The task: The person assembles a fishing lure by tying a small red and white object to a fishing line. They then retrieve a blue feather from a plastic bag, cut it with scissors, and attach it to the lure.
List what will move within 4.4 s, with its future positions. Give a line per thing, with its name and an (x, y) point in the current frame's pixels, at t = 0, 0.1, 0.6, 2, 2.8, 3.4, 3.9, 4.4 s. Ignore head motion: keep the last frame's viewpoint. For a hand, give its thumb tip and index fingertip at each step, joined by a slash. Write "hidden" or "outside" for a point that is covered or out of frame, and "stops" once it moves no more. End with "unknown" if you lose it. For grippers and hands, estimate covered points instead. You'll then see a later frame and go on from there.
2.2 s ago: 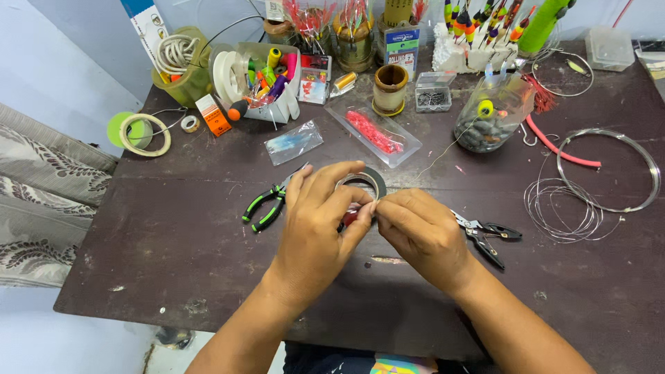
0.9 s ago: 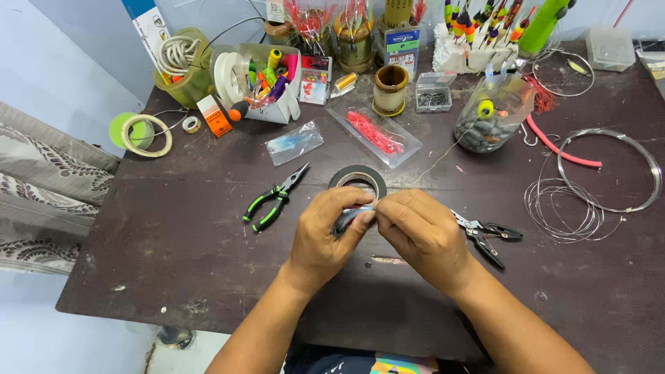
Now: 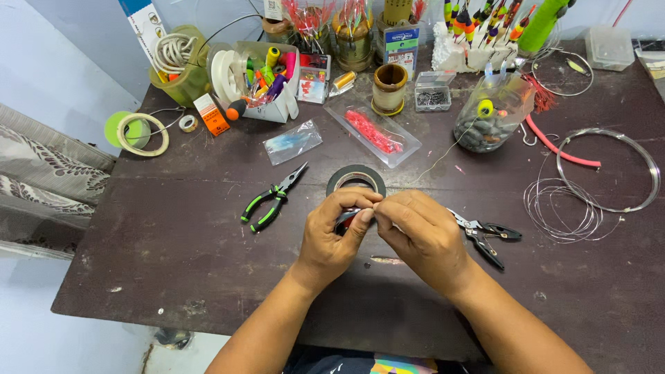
left hand: (372, 209)/(373, 206) (371, 207)/(372, 206) (371, 206)/(375, 206) (372, 215)/(362, 197) (352, 210)/(349, 180) (373, 208)/(375, 204) stops

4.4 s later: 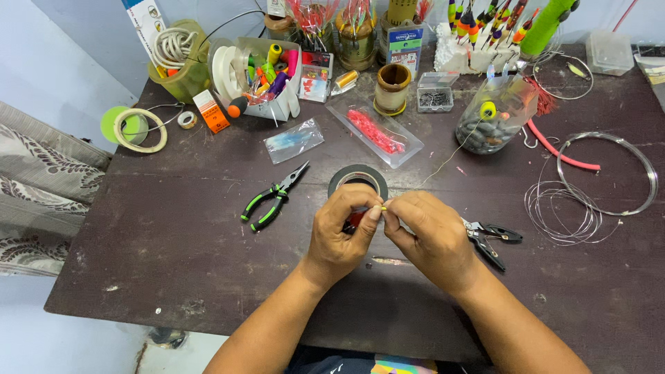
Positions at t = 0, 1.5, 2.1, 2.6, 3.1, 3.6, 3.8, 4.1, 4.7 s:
yellow tying thread: (441, 165) (441, 165) (441, 165) (449, 189) (454, 195) (448, 163) (448, 160) (450, 163) (450, 185)
right hand: (386, 206)/(383, 210) (389, 204)/(385, 208) (391, 208)/(388, 184) (395, 222)/(387, 213) (382, 240)/(377, 232) (392, 193)/(387, 196) (394, 189)/(385, 190) (393, 194)/(387, 197) (391, 215)/(385, 214)

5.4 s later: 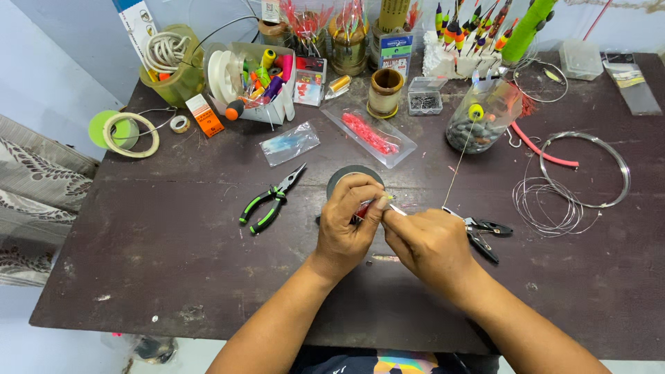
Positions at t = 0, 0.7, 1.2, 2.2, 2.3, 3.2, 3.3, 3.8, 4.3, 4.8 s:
yellow tying thread: (452, 182) (455, 182) (459, 183) (463, 156) (463, 160) (469, 158) (469, 147) (465, 164) (462, 182) (465, 141)
right hand: (393, 223)/(385, 222) (389, 230)/(381, 224) (395, 229)/(384, 223) (392, 186)/(382, 182) (393, 193)/(385, 191) (410, 197)/(393, 188) (401, 179)/(388, 175) (394, 199)/(393, 201) (402, 239)/(396, 241) (401, 174)/(396, 185)

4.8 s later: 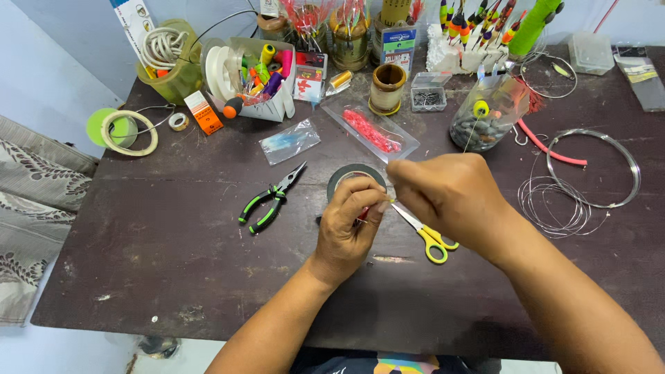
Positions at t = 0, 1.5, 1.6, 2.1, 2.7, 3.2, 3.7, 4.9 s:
yellow tying thread: (469, 141) (454, 187) (454, 187) (454, 187) (455, 187) (458, 188) (462, 187) (442, 178)
left hand: (383, 202)/(388, 199) (390, 206)/(391, 198) (392, 207)/(392, 199) (392, 206)/(397, 202) (387, 208)/(386, 199) (388, 216)/(383, 188) (388, 207)/(390, 200) (384, 207)/(387, 199)
right hand: (402, 175)/(396, 187) (390, 239)/(387, 236) (391, 237)/(390, 238) (394, 236)/(392, 239) (393, 239)/(388, 238) (394, 238)/(389, 239) (394, 241)/(388, 241) (394, 226)/(396, 234)

